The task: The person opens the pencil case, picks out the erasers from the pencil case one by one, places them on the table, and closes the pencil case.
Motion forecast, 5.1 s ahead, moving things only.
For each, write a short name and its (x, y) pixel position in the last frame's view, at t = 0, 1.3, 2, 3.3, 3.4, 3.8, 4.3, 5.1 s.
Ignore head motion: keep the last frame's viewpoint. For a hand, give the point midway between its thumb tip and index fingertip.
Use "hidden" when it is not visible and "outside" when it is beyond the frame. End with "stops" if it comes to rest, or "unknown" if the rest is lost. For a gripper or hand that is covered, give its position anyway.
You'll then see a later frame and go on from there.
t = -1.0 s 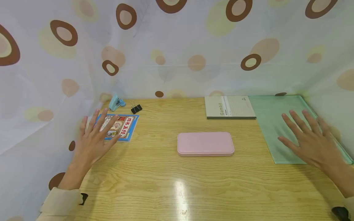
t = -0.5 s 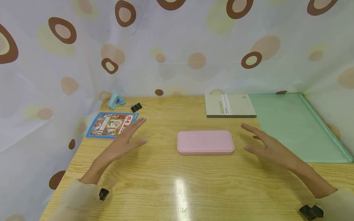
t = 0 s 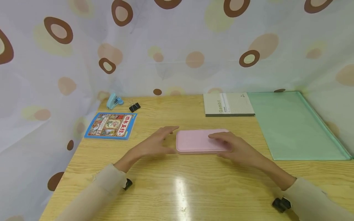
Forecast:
pink pencil case: (204, 141) (203, 141) (203, 141) (203, 140) (202, 140) (203, 142) (204, 134) (203, 133)
left hand: (182, 138) (189, 141) (189, 141) (187, 138) (188, 139) (187, 139) (184, 133) (185, 137)
right hand: (216, 145) (205, 146) (205, 145) (207, 143) (207, 144) (220, 136) (227, 112) (227, 109)

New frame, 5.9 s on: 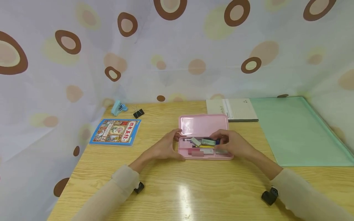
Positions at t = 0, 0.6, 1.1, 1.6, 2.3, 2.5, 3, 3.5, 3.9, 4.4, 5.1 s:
green patterned eraser: (208, 142) (207, 143) (222, 131) (238, 130) stops
small white eraser: (196, 142) (196, 142) (196, 142) (196, 142) (196, 142) (196, 142) (196, 142) (195, 142) (195, 142) (224, 132) (254, 130)
right hand: (215, 141) (214, 143) (227, 132) (243, 129) (235, 126) (226, 128) (209, 135) (199, 142) (202, 142) (228, 132) (257, 129)

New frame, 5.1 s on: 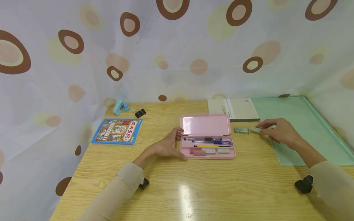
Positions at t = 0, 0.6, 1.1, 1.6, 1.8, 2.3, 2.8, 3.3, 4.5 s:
small white eraser: (223, 150) (223, 150) (223, 150) (223, 150) (224, 152) (224, 153) (224, 154) (225, 151) (243, 137)
right hand: (259, 128) (254, 127) (233, 140) (228, 151) (229, 151) (228, 150) (227, 151) (229, 148) (246, 133)

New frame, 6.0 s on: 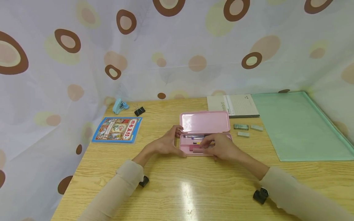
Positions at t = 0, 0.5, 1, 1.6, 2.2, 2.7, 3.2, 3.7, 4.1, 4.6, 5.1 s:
light pink eraser: (199, 150) (210, 144) (244, 134) (260, 135) stops
larger white eraser: (208, 148) (208, 148) (208, 148) (208, 148) (208, 148) (208, 148) (206, 149) (206, 150) (205, 149) (206, 149) (225, 139)
right hand: (204, 148) (215, 142) (248, 131) (264, 131) (232, 135) (214, 147) (211, 149) (212, 148) (210, 147) (211, 148) (229, 136)

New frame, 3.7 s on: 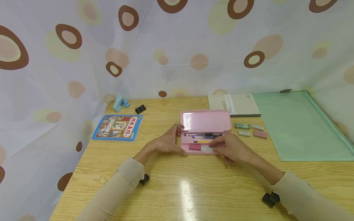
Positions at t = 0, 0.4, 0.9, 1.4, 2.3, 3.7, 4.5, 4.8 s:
larger white eraser: (207, 149) (206, 148) (207, 148) (226, 138) (245, 141) stops
right hand: (213, 147) (211, 146) (212, 147) (230, 135) (248, 136) (202, 148) (198, 146) (199, 146)

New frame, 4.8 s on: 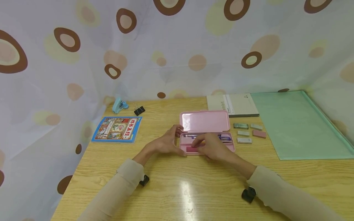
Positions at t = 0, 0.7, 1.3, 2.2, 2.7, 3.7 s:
pink pencil case: (206, 133) (206, 133) (206, 133) (206, 133) (206, 133) (207, 142)
dark pink eraser: (192, 149) (218, 141) (258, 139) (261, 143) stops
right hand: (199, 147) (223, 138) (261, 135) (243, 116) (230, 111) (219, 141)

